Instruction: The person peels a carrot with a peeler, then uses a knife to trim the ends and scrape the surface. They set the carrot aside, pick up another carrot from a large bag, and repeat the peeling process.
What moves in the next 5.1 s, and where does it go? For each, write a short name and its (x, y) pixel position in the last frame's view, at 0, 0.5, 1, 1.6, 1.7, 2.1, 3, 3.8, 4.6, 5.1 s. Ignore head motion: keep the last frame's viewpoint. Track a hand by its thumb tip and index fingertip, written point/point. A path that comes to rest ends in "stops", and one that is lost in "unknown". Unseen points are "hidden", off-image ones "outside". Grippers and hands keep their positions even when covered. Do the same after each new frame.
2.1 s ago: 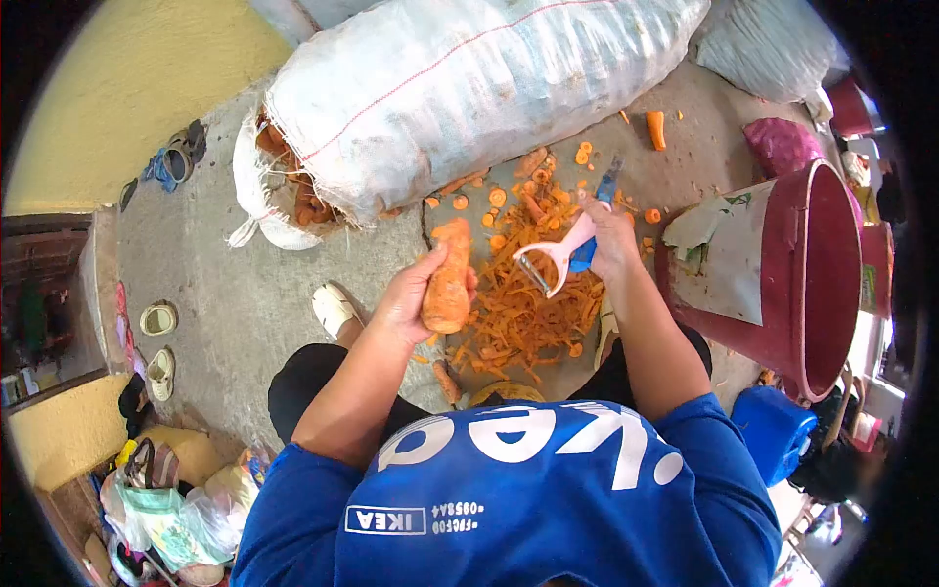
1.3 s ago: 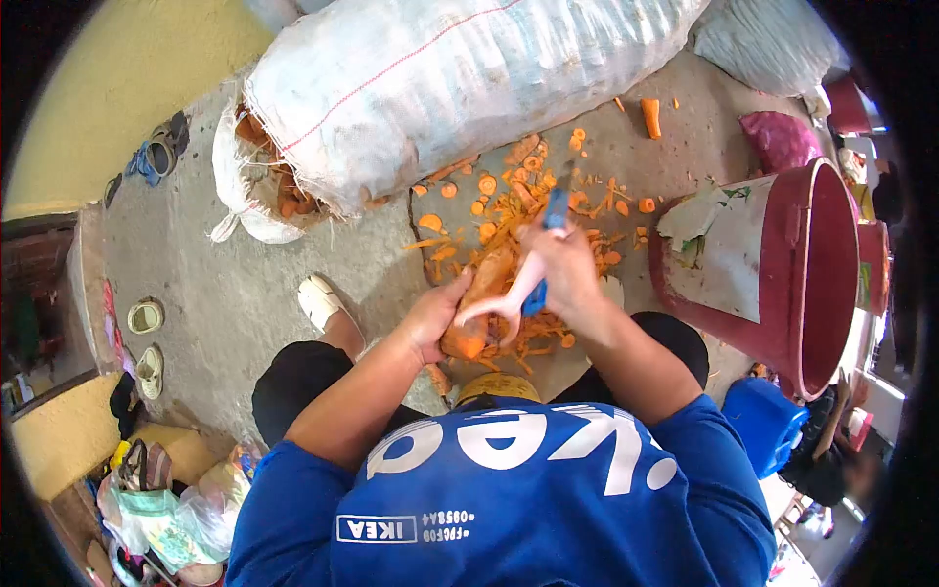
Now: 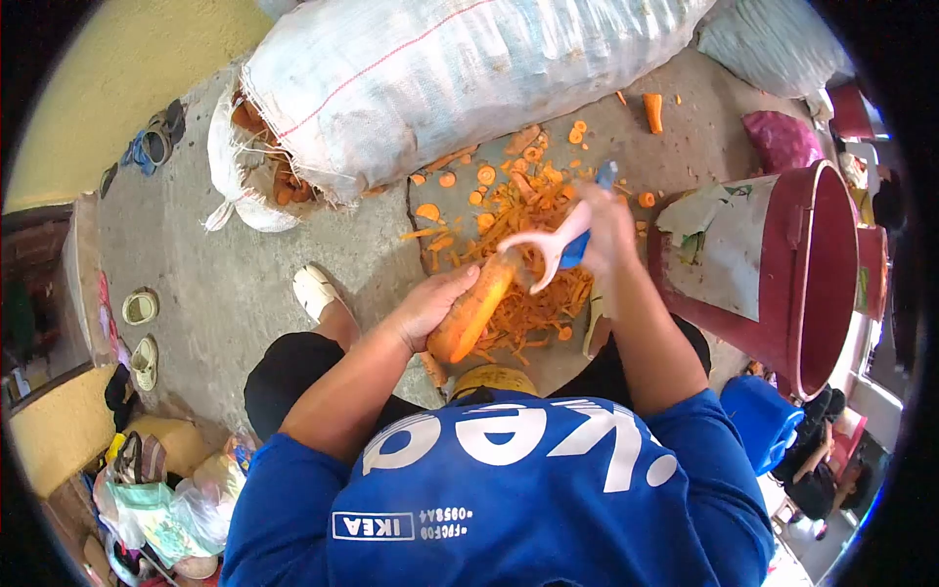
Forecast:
pink Y-shaped peeler: (556, 244) (517, 291) (525, 277) (569, 226) (552, 253) (502, 320) (559, 228) (507, 317) (563, 224) (557, 228)
blue-handled knife: (600, 191) (553, 208) (565, 202) (621, 183) (593, 189) (542, 230) (615, 182) (544, 225) (617, 186) (615, 187)
right hand: (578, 184)/(586, 191) (529, 222)/(541, 228) (535, 215)/(545, 215) (591, 178)/(599, 187) (572, 188)/(581, 195) (511, 248)/(522, 247) (590, 177)/(599, 183) (511, 249)/(526, 251) (591, 179)/(595, 186) (587, 183)/(596, 189)

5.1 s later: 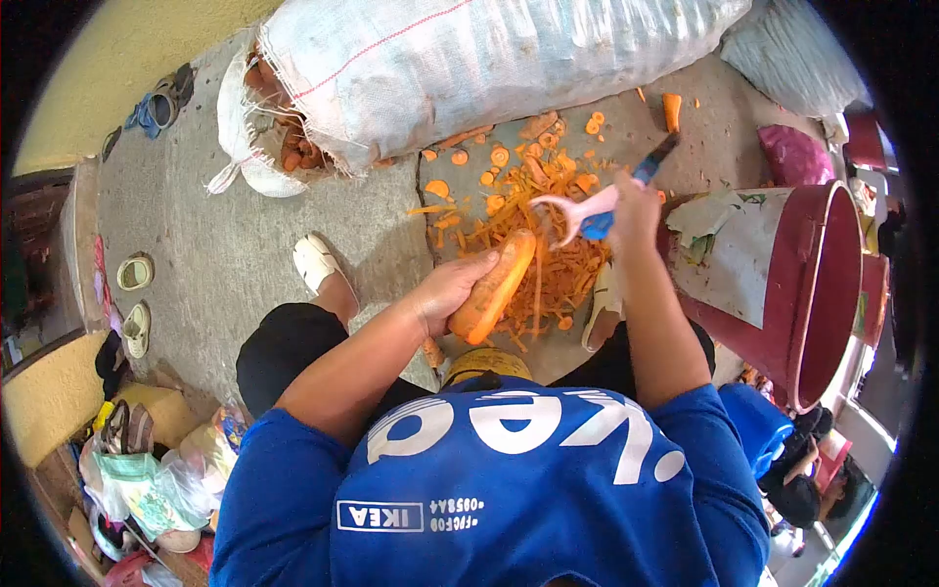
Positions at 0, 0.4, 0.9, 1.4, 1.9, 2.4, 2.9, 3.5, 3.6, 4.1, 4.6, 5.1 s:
large orange carrot: (493, 288) (493, 288) (493, 287) (490, 283) (486, 282) (484, 281) (455, 240) (459, 245) (468, 256) (474, 314) (462, 259) (468, 276)
pink Y-shaped peeler: (577, 213) (570, 221) (580, 210) (584, 210) (567, 227) (533, 272) (539, 253) (563, 245) (548, 274) (599, 197) (545, 223) (537, 225)
blue-handled knife: (638, 178) (625, 176) (641, 177) (645, 172) (627, 177) (584, 196) (533, 228) (613, 187) (594, 199) (665, 176) (597, 171) (600, 166)
left hand: (494, 250)/(513, 266) (493, 253)/(513, 271) (495, 246)/(515, 269) (491, 250)/(510, 265) (484, 245)/(506, 266) (487, 244)/(510, 256) (446, 207)/(471, 218) (456, 223)/(480, 231) (460, 225)/(485, 234) (470, 283)/(492, 300) (447, 226)/(482, 242) (458, 235)/(491, 249)
right hand: (610, 170)/(619, 177) (600, 172)/(605, 177) (617, 165)/(621, 174) (619, 166)/(628, 176) (604, 169)/(612, 179) (554, 200)/(565, 203) (511, 248)/(531, 227) (586, 188)/(593, 192) (566, 207)/(573, 210) (640, 161)/(642, 173) (571, 165)/(573, 176) (567, 165)/(578, 172)

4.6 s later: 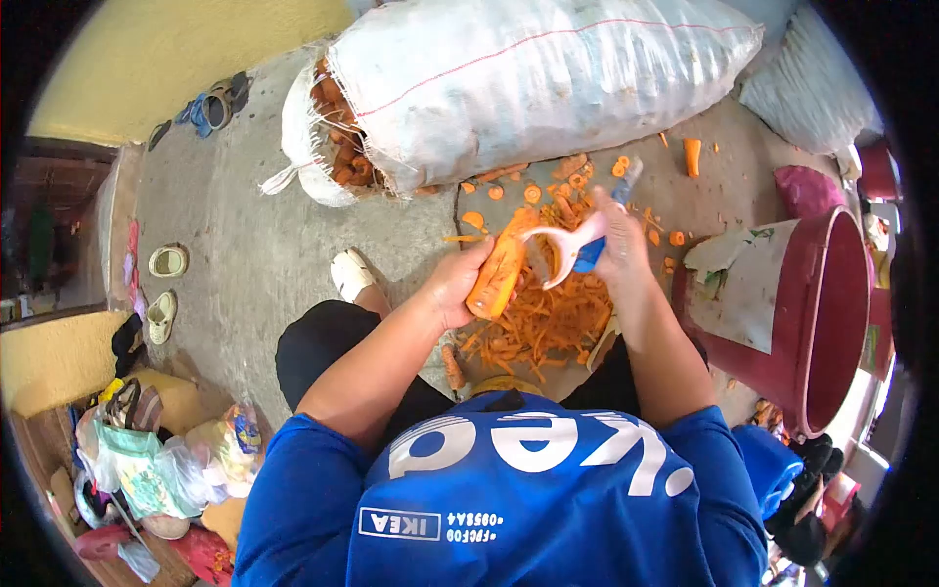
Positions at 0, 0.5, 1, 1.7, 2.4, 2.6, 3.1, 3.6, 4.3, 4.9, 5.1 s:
large orange carrot: (500, 267) (503, 284) (509, 277) (514, 289) (513, 283) (517, 298) (514, 296) (515, 291) stops
pink Y-shaped peeler: (572, 242) (565, 242) (531, 293) (598, 221) (551, 279) (559, 269) (568, 255) (588, 236) (547, 285) (604, 226) (542, 300)
blue-handled knife: (618, 198) (620, 193) (579, 220) (657, 186) (600, 213) (605, 204) (616, 200) (639, 198) (588, 213) (663, 194) (581, 225)
left hand: (490, 237)/(518, 254) (497, 247)/(525, 262) (502, 251)/(524, 266) (507, 262)/(526, 279) (504, 259)/(527, 277) (510, 266)/(530, 284) (507, 265)/(524, 284) (508, 266)/(527, 290) (506, 265)/(526, 281) stops
right hand: (596, 192)/(598, 202) (592, 191)/(602, 198) (549, 229)/(560, 230) (626, 183)/(634, 192) (569, 217)/(581, 220) (576, 212)/(586, 217) (590, 205)/(599, 211) (615, 192)/(623, 199) (560, 223)/(570, 227) (632, 192)/(639, 196) (560, 232)/(570, 230)

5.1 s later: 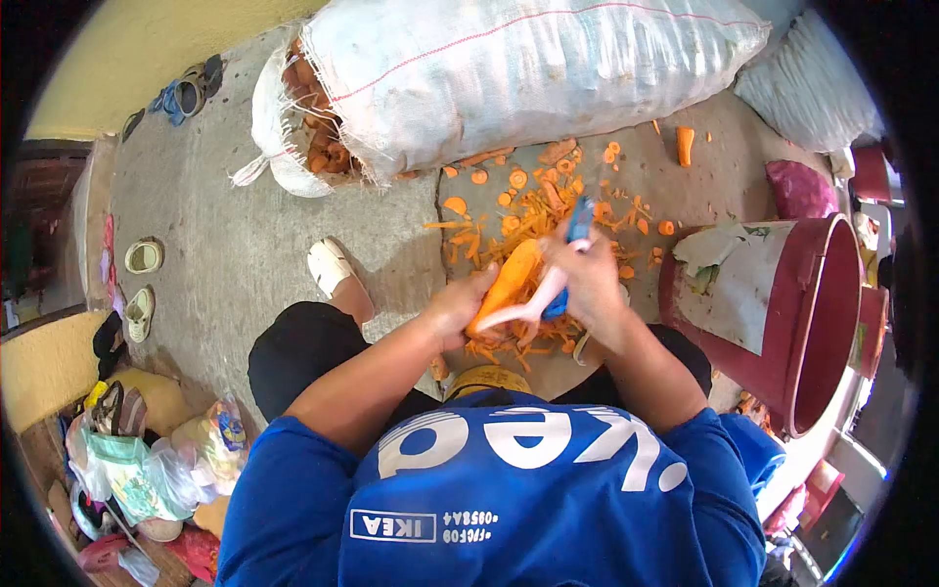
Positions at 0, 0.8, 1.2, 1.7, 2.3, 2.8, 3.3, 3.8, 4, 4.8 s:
large orange carrot: (505, 289) (505, 294) (476, 270) (489, 272) (468, 260) (469, 238) (490, 238) (485, 236) (488, 242) (484, 244)
pink Y-shaped peeler: (534, 307) (591, 233) (556, 289) (565, 278) (578, 260) (555, 340) (549, 312) hidden hidden hidden
blue-handled knife: (578, 226) (649, 191) (538, 257) (539, 256) (601, 189) (518, 265) (519, 259) (511, 275) (513, 274) (507, 269)
left hand: (501, 266)/(521, 282) (508, 277)/(519, 285) (497, 265)/(495, 259) (504, 288)/(487, 266) (459, 228)/(481, 242) (459, 221)/(481, 233) (489, 254)/(490, 223) (491, 276)/(482, 219) (495, 276)/(490, 223) (468, 230)/(493, 241)
right hand: (555, 233)/(566, 232) (619, 187)/(628, 193) (537, 281)/(556, 270) (554, 277)/(562, 269) (565, 216)/(586, 217) (514, 307)/(528, 296) (514, 295)/(534, 269) (540, 293)/(542, 285) (541, 293)/(544, 284) (536, 285)/(539, 277)

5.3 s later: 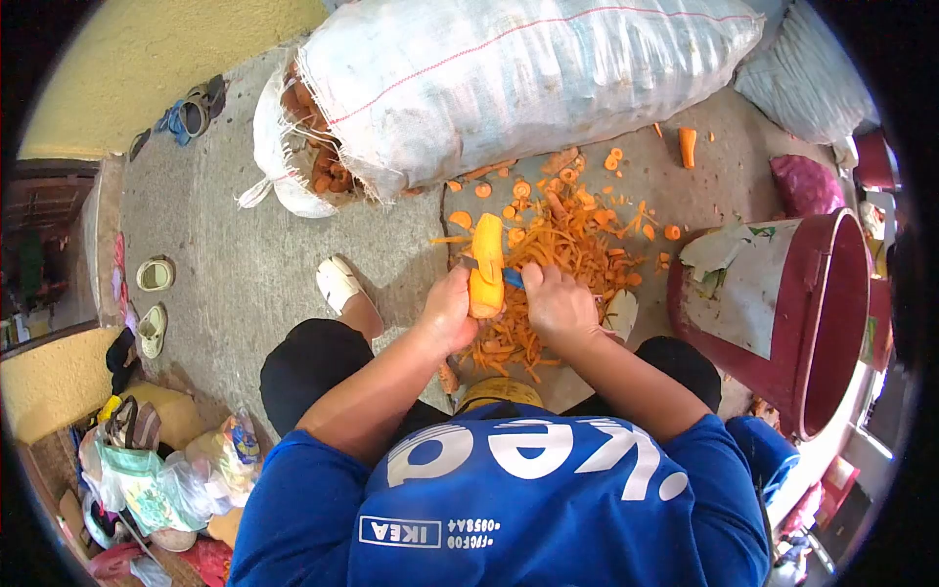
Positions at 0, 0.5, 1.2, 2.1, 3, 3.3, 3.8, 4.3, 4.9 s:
pink Y-shaped peeler: hidden hidden (551, 316) (564, 343) (570, 351) (544, 310) hidden hidden (555, 301)
blue-handled knife: (511, 276) (512, 276) (522, 279) (523, 277) (527, 280) (522, 274) (510, 288) (518, 271) (537, 256)
left hand: (472, 258)/(494, 265) (467, 266)/(495, 270) (467, 253)/(491, 264) (465, 249)/(501, 277) (506, 272)/(503, 267) (460, 244)/(491, 264) (457, 248)/(486, 262) (467, 254)/(496, 271) (468, 250)/(499, 264)
right hand: (538, 291)/(542, 283) (541, 292)/(541, 283) (527, 308)/(538, 291) (523, 311)/(534, 297) (527, 314)/(534, 302) (520, 300)/(535, 284) (536, 303)/(540, 293) (547, 289)/(549, 279) (526, 282)/(541, 269)

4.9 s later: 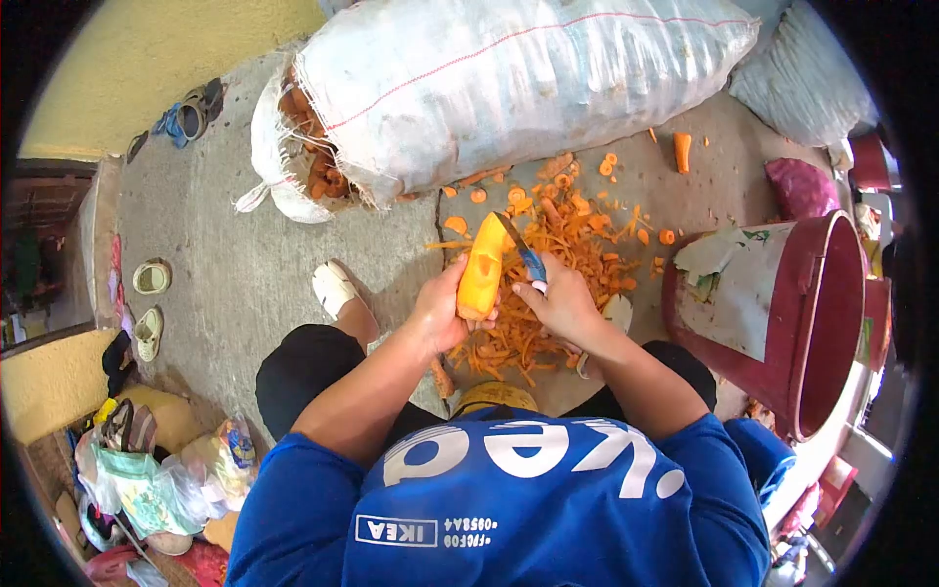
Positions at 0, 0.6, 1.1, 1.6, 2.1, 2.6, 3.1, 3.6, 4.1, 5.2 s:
large orange carrot: (481, 267) (472, 266) (485, 271) (499, 278) (469, 261) (496, 299) (465, 291) (467, 296) (476, 299) (890, 256)
pink Y-shaped peeler: (549, 305) (555, 316) (552, 311) (546, 314) (531, 349) (563, 315) hidden hidden hidden hidden
blue-handled knife: (531, 261) (540, 251) (545, 245) (554, 244) (529, 261) (558, 245) (519, 285) (516, 286) (518, 285) hidden
left hand: (463, 256)/(493, 270) (479, 270)/(490, 268) (498, 293)/(499, 280) (499, 310)/(507, 281) (479, 264)/(482, 244) (497, 316)/(508, 291) (484, 298)/(480, 277) (485, 305)/(483, 289) (488, 314)/(483, 293) (872, 278)/(863, 220)
right hand: (520, 287)/(535, 274) (527, 278)/(545, 269) (531, 274)/(545, 263) (529, 267)/(536, 258) (510, 289)/(511, 279) (533, 287)/(533, 253) (521, 307)/(536, 287) (527, 302)/(543, 290) (536, 303)/(544, 290) (552, 304)/(551, 298)

